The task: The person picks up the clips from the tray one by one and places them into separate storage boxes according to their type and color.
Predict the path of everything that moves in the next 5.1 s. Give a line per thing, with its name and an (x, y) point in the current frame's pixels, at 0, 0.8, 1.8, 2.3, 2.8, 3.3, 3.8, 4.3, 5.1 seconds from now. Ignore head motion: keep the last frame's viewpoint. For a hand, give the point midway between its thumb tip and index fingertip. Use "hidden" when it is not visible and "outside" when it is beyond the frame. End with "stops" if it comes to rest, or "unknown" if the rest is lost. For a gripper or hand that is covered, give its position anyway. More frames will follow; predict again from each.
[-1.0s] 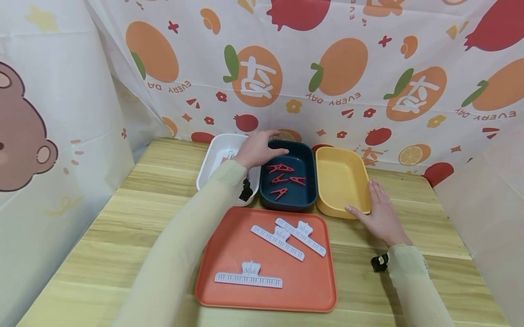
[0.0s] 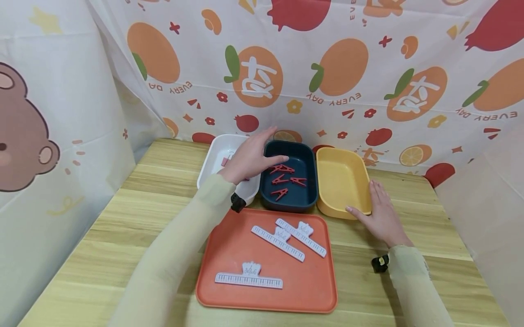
left hand: (269, 143) (258, 152) (216, 168) (204, 175) unknown

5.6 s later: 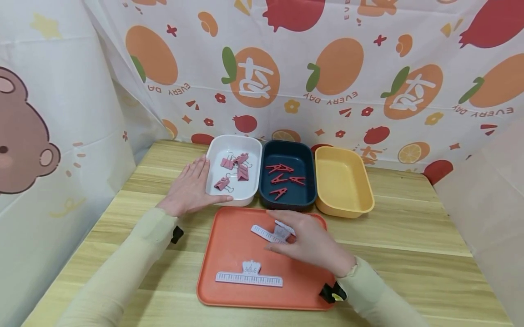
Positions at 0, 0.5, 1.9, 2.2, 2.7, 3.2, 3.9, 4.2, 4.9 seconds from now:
white piano-key music clip: (249, 278) (249, 278) (248, 281) (247, 283) (254, 282) (259, 266) (272, 242) (277, 236) (290, 213)
right hand: (252, 231) (234, 254) (226, 282) (228, 278) (232, 277) (238, 260) (254, 236) (260, 229) (279, 212)

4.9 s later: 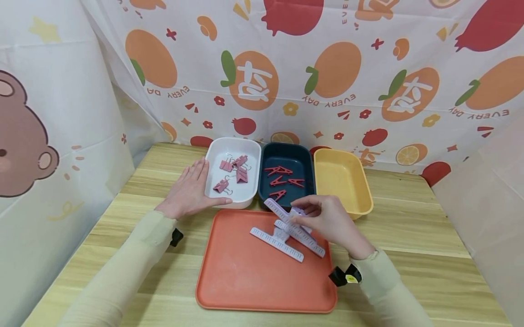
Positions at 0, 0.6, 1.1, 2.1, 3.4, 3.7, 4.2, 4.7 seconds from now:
white piano-key music clip: (289, 215) (303, 210) (320, 196) (343, 181) (338, 184) (338, 182) (331, 187) (331, 187)
right hand: (278, 214) (291, 203) (310, 188) (335, 171) (329, 177) (328, 174) (330, 168) (328, 166)

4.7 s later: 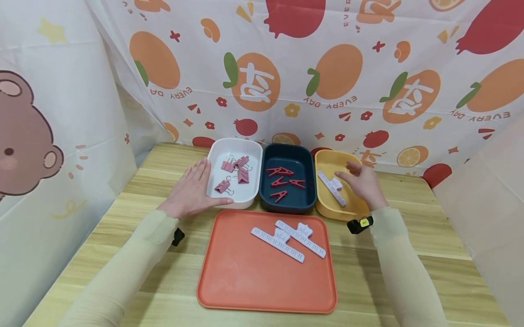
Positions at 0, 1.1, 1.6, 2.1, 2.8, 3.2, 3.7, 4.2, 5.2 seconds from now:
right hand: (329, 167) (324, 165) (318, 167) (311, 172) (299, 182) (291, 189) (282, 199) (277, 209) (265, 229)

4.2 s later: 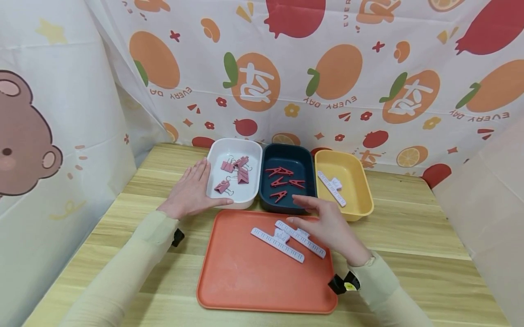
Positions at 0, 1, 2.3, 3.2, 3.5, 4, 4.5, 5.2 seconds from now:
right hand: (277, 209) (265, 229) (262, 240) (258, 242) (258, 243) (259, 242) (260, 241) (261, 238)

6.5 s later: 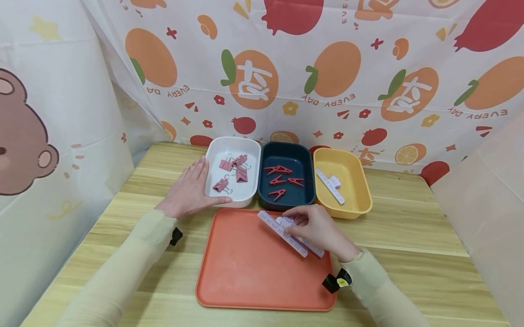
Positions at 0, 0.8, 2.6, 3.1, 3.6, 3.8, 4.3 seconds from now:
white piano-key music clip: (283, 233) (292, 223) (319, 201) (328, 192) (336, 184) (338, 183) (339, 181)
right hand: (270, 224) (278, 216) (310, 193) (321, 184) (328, 177) (330, 175) (333, 172)

